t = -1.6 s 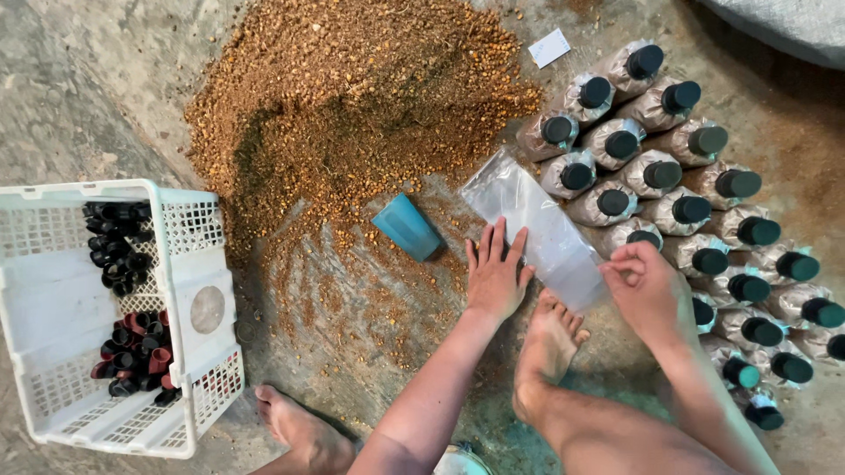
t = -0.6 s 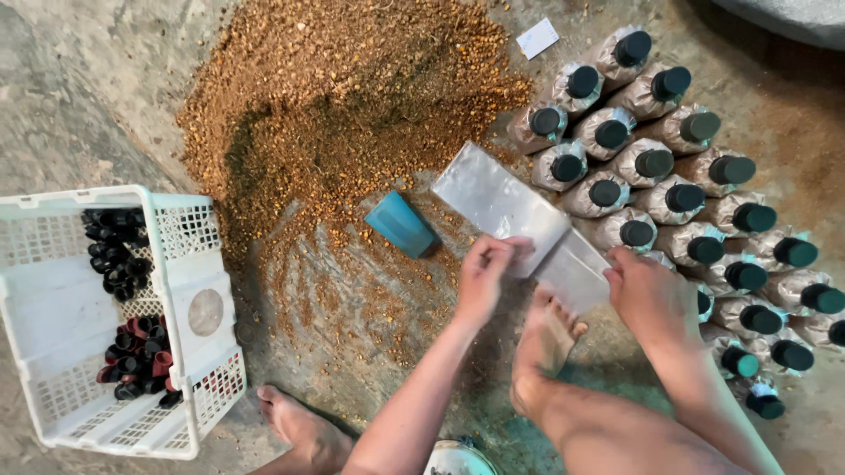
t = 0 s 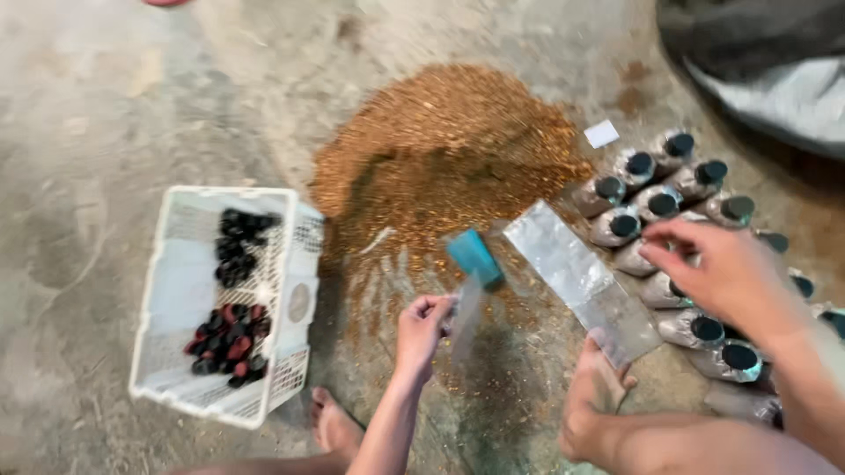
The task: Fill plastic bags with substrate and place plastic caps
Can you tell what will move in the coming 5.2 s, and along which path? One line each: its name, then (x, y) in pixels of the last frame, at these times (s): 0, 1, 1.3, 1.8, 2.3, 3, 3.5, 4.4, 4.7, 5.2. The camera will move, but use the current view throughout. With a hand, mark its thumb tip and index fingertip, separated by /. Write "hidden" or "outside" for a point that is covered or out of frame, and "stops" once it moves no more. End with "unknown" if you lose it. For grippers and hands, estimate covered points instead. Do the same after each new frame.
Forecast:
clear plastic bag: (466, 314) (360, 369) (364, 374) (331, 341) (326, 331) (352, 273) (321, 325) (347, 330) (356, 326) (379, 317)
left hand: (451, 299)/(452, 305) (362, 345)/(367, 346) (364, 353)/(369, 357) (325, 335)/(330, 331) (362, 344)/(365, 344) (377, 336)/(372, 340) (299, 343)/(308, 323) (331, 309)/(336, 301) (343, 309)/(378, 302) (380, 297)/(400, 292)
right hand: (645, 253)/(642, 241) (364, 358)/(359, 354) (365, 355)/(369, 365) (351, 372)/(360, 385) (371, 377)/(331, 328) (398, 355)/(398, 329) (336, 403)/(342, 378) (380, 386)/(354, 360) (375, 399)/(351, 334) (405, 395)/(393, 370)

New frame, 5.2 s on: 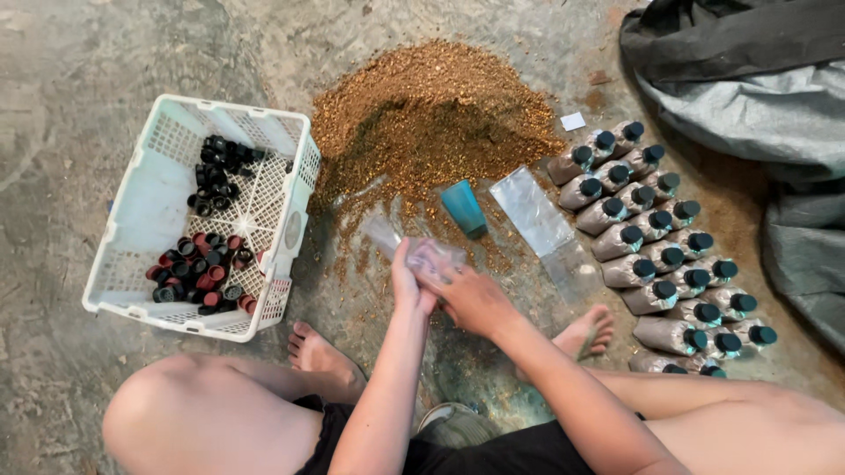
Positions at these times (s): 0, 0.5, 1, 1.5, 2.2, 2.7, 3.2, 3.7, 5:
clear plastic bag: (412, 249) (402, 248) (323, 249) (349, 249) (364, 249) (367, 249) (370, 251) stops
blue plastic cup: (463, 210) (463, 210) (463, 210) (463, 210) (498, 226) (453, 165) (443, 151) (438, 146) (428, 153)
left hand: (407, 238)/(423, 239) (412, 243)/(396, 244) (324, 232)/(319, 239) (347, 238)/(350, 241) (363, 239)/(364, 249) (364, 240)/(364, 251) (369, 239)/(366, 247) (367, 239)/(364, 247) (372, 236)/(371, 243)
right hand: (440, 309)/(429, 288) (431, 311)/(426, 297) (444, 285)/(435, 262) (454, 228)/(478, 199) (494, 245)/(509, 230) (455, 184)/(468, 169) (442, 170)/(457, 154) (429, 163)/(456, 138) (421, 177)/(438, 162)

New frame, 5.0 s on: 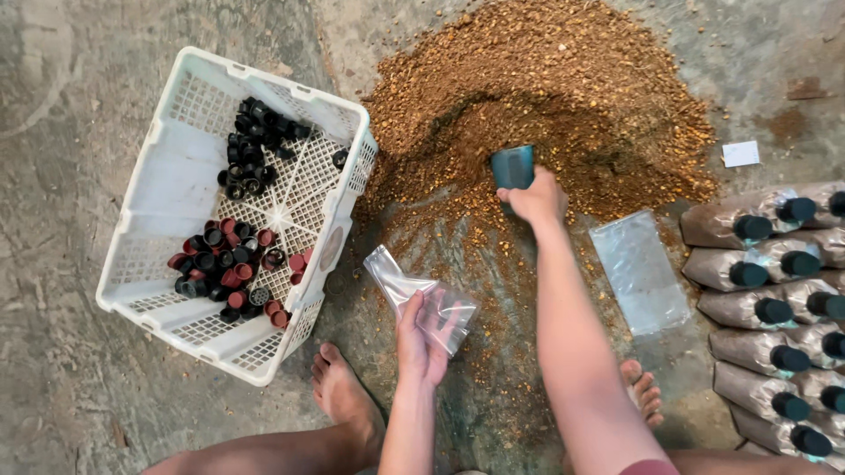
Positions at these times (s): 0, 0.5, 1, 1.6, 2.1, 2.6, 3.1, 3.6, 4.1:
clear plastic bag: (421, 300) (422, 298) (410, 301) (399, 306) (397, 316) (402, 285) (439, 276) (457, 299) (440, 297)
blue plastic cup: (514, 169) (520, 167) (555, 201) (511, 310) (517, 313) (514, 307) (521, 302) (515, 303) (481, 285)
left hand: (420, 289)/(418, 291) (422, 289)/(420, 295) (394, 293)/(413, 290) (363, 302)/(398, 273) (365, 315)/(393, 281) (433, 297)/(427, 269) (454, 274)/(493, 263) (455, 289)/(508, 285) (432, 280)/(482, 271)
right hand: (497, 197)/(524, 176) (494, 193)/(537, 150) (520, 251)/(572, 185) (512, 399)/(517, 306) (513, 404)/(517, 310) (505, 396)/(515, 310) (517, 389)/(523, 312) (521, 372)/(513, 308) (489, 342)/(469, 294)

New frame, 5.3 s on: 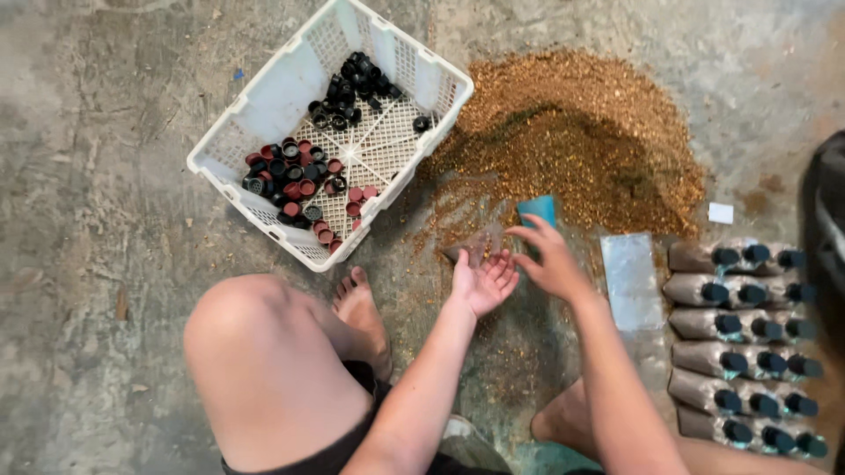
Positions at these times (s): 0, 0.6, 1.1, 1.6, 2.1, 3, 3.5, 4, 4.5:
clear plastic bag: (475, 251) (479, 243) (510, 239) (506, 254) (506, 247) (554, 185) (575, 198) (565, 190) (570, 196)
left hand: (460, 252)/(496, 255) (478, 239)/(470, 240) (497, 233)/(490, 233) (490, 241)/(488, 245) (499, 244)/(495, 240) (598, 254)/(550, 198) (630, 266)/(575, 213) (605, 258)/(566, 208) (619, 253)/(578, 209)
right hand: (515, 257)/(508, 232) (493, 264)/(490, 254) (523, 251)/(527, 243) (525, 264)/(528, 258) (516, 264)/(517, 260) (599, 255)/(617, 242) (580, 262)/(606, 251) (576, 254)/(574, 253) (574, 279)/(584, 258)

